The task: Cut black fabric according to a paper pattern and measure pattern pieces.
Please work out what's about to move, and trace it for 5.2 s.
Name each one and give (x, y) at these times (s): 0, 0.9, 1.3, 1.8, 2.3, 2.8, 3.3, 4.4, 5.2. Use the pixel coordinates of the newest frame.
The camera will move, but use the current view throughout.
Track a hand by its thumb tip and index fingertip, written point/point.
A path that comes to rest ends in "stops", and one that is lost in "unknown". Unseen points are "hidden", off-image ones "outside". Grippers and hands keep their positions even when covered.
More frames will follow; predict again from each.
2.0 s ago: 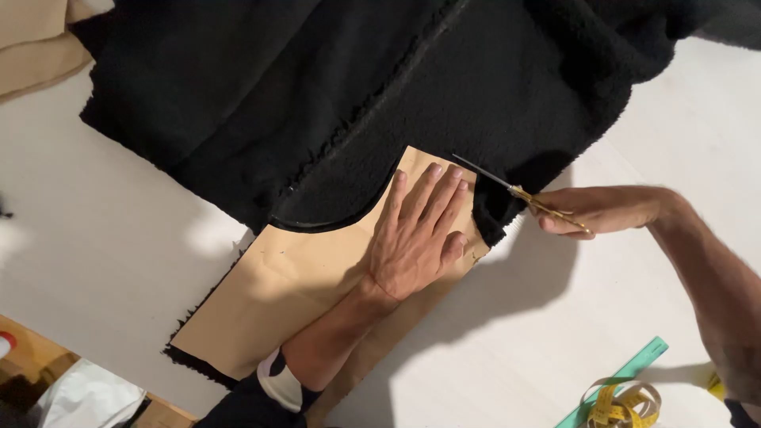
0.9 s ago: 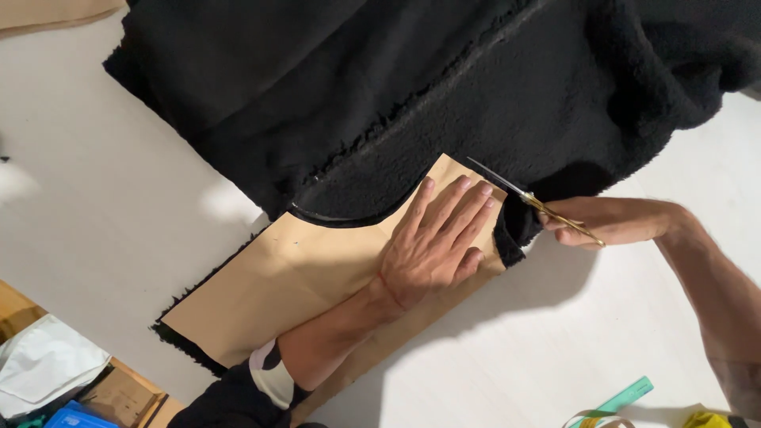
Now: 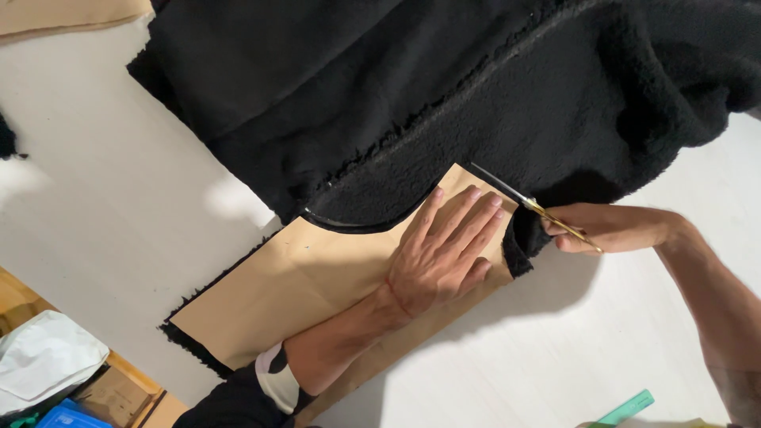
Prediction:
gold-handled scissors: (533, 206) (518, 202) (509, 196) (503, 193) (515, 204) (500, 195) (514, 204) (482, 181) (547, 315)
brown paper bodice pattern: (351, 283) (347, 287) (344, 286) (342, 285) (341, 283) (340, 284) (342, 281) (338, 286) (295, 285)
black fleece bodice piece: (353, 288) (350, 291) (347, 289) (345, 289) (344, 287) (344, 288) (346, 285) (343, 290) (297, 284)
left hand: (487, 259)/(497, 210) (486, 266)/(496, 215) (486, 263)/(495, 213) (482, 266)/(491, 215) (479, 265)/(489, 216) (479, 266)/(485, 214) (482, 262)/(488, 213) (477, 271)/(483, 217) (438, 265)/(446, 216)
right hand: (552, 242)/(562, 243) (535, 238)/(548, 237) (526, 229)/(541, 233) (519, 230)/(533, 231) (527, 242)/(540, 236) (516, 230)/(526, 236) (525, 239)/(545, 242) (496, 218)/(508, 225) (511, 331)/(505, 318)

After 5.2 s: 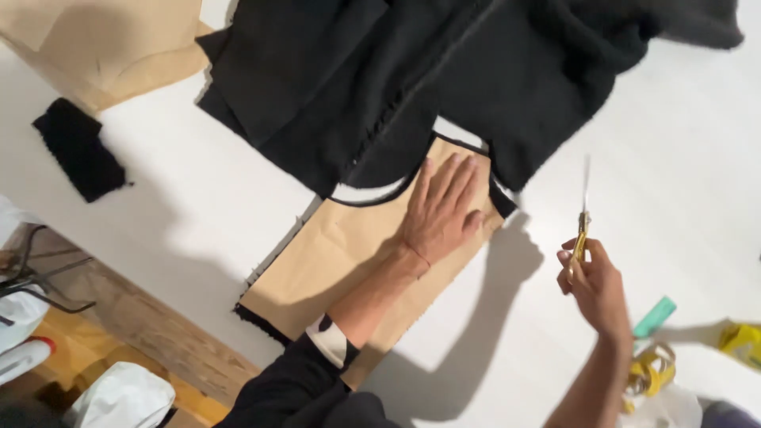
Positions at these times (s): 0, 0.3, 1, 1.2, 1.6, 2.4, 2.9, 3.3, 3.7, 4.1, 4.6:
gold-handled scissors: (584, 222) (566, 256) (453, 221) stops
brown paper bodice pattern: (371, 253) (342, 252) (266, 231) (266, 231) (265, 226) (245, 238) (267, 225) (249, 227) (268, 229) stops
black fleece bodice piece: (371, 258) (343, 255) (266, 233) (266, 233) (265, 228) (244, 240) (264, 229) (249, 231) (267, 232) stops
left hand: (481, 213)/(476, 167) (447, 214)/(442, 167) (252, 194)/(241, 160) (168, 212)/(153, 186) (189, 244)/(172, 214) (194, 208)/(196, 174) (202, 202)/(209, 176) (198, 202)/(202, 175) (334, 229)/(351, 188) (337, 232)/(359, 185) (331, 227)/(348, 180)
right hand: (561, 256)/(553, 252) (550, 276)/(573, 276) (333, 340)/(349, 317) (312, 332)/(318, 320) (262, 311)/(287, 317) (215, 241)/(222, 235) (223, 200)/(224, 180) (330, 194)/(337, 191) (368, 189)/(374, 191) (369, 193)/(375, 192) (386, 198)/(392, 201)

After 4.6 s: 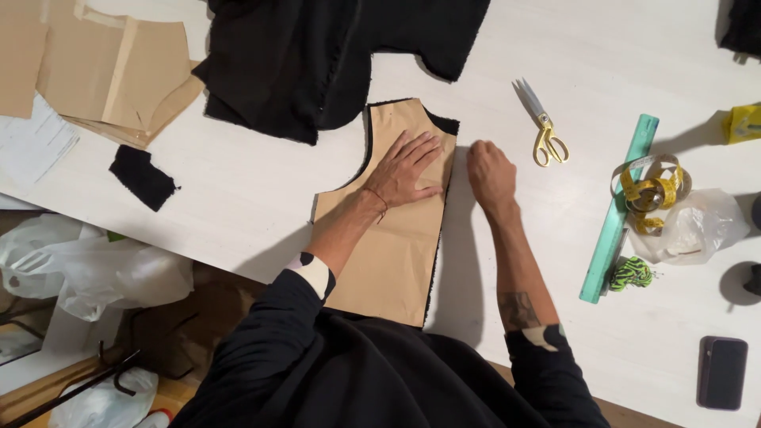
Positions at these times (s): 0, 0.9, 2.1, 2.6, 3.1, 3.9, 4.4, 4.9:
brown paper bodice pattern: (391, 215) (351, 227) stops
black fleece bodice piece: (391, 219) (350, 230) stops
green striped heart pincushion: (630, 273) hidden (609, 286) (591, 258) (206, 184) (170, 179) stops
left hand: (441, 190)/(439, 144) (270, 216)/(281, 218) (589, 294)/(630, 251) (583, 279)/(609, 241) (226, 193)/(200, 165) (216, 192)/(184, 160) (361, 193)/(359, 163) (350, 189)/(347, 157)
right hand: (471, 152)/(477, 153) (288, 215)/(290, 212) (611, 286)/(616, 283) (666, 293)/(671, 290) (370, 144)/(371, 138) (361, 134)/(360, 126) (364, 133)/(371, 129) (382, 131)/(385, 125)

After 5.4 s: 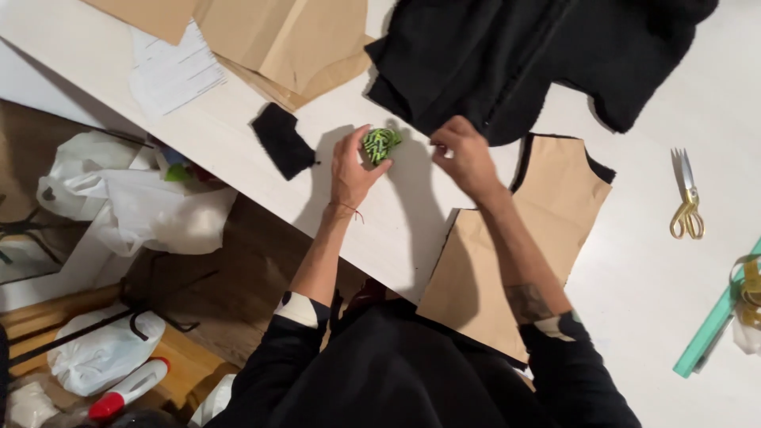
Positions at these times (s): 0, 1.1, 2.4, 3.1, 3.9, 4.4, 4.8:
black fleece bodice piece: (527, 246) (527, 246) (503, 242) (496, 231) (554, 264) (529, 227) (499, 241)
green striped heart pincushion: (380, 144) (353, 109) stops
left hand: (392, 163)/(366, 124) (379, 175)/(363, 145) (437, 217)/(425, 182) (446, 212)/(466, 184) (550, 198)/(571, 169) (492, 182)/(514, 171) (428, 220)/(448, 219)
right hand: (438, 154)/(434, 142) (579, 238)/(606, 243) (534, 269)/(572, 248) (507, 278)/(534, 258) (620, 291)/(645, 270) (572, 262)/(591, 243) (507, 304)/(517, 286)

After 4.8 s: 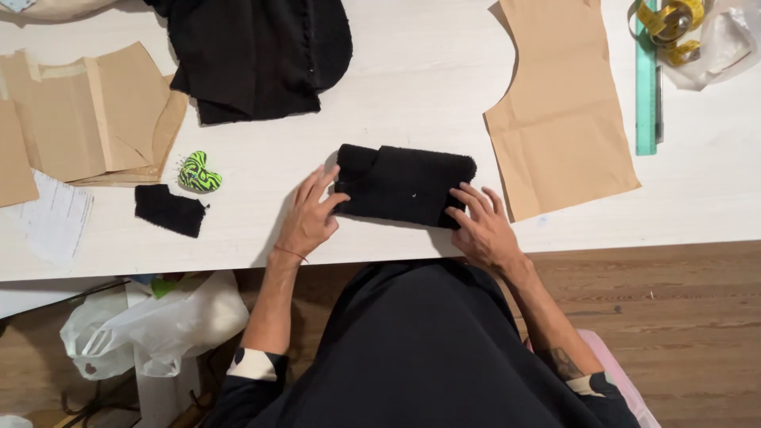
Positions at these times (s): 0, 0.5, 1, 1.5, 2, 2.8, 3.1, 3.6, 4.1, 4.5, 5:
black fleece bodice piece: (404, 187) (414, 174) (418, 161) outside outside outside outside outside hidden hidden hidden
small black fabric scrap: (169, 209) (169, 209) (169, 209) (169, 209) (169, 209) (169, 209) (169, 209) (169, 209) (169, 209) (169, 209) (174, 242)
left hand: (331, 216)/(344, 203) (401, 176)/(420, 131) (409, 166)/(417, 132) outside outside outside outside (386, 151)/(369, 136) (299, 224)/(292, 208) (179, 228)/(154, 227) (190, 246)/(176, 235)
right hand: (457, 232)/(451, 211) (430, 253)/(431, 230) (451, 213)/(465, 170) (573, 124)/(576, 99) (540, 71)/(530, 52) (527, 68)/(523, 59) (537, 59)/(533, 60) (521, 62)/(526, 57) (323, 137)/(313, 102) (293, 143)/(299, 95) (305, 167)/(305, 123)

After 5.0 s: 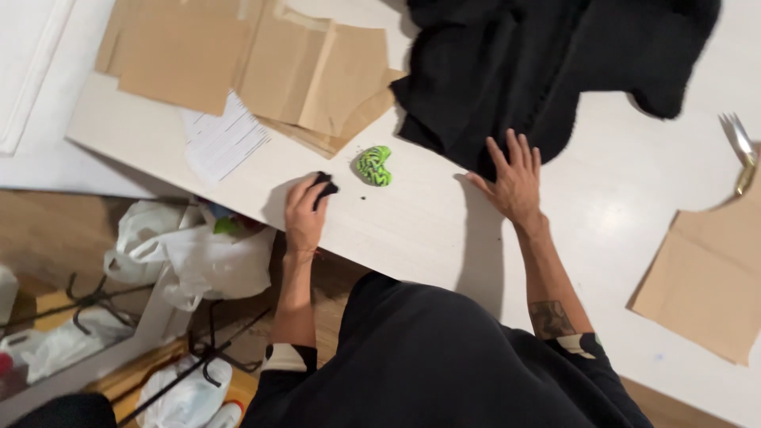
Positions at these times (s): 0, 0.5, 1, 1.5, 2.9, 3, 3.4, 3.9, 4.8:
small black fabric scrap: (322, 188) (478, 274) (543, 312) (584, 336) hidden hidden hidden hidden hidden
large black fleece fabric: (541, 65) (541, 65) hidden hidden hidden hidden hidden hidden outside
left hand: (325, 197)/(324, 181) (473, 281)/(485, 272) (559, 402)/(567, 385) (563, 421)/(554, 394) (575, 392)/(567, 368) (574, 388)/(566, 365) (575, 384)/(566, 361) (540, 360)/(537, 335) (422, 86)/(441, 65)
right hand: (468, 177)/(491, 140) (533, 263)/(481, 241) (562, 333)/(544, 349) (606, 325)/(592, 342) outside/(735, 283) outside/(725, 285) (699, 303)/(673, 282) outside (462, 49)/(488, 15)

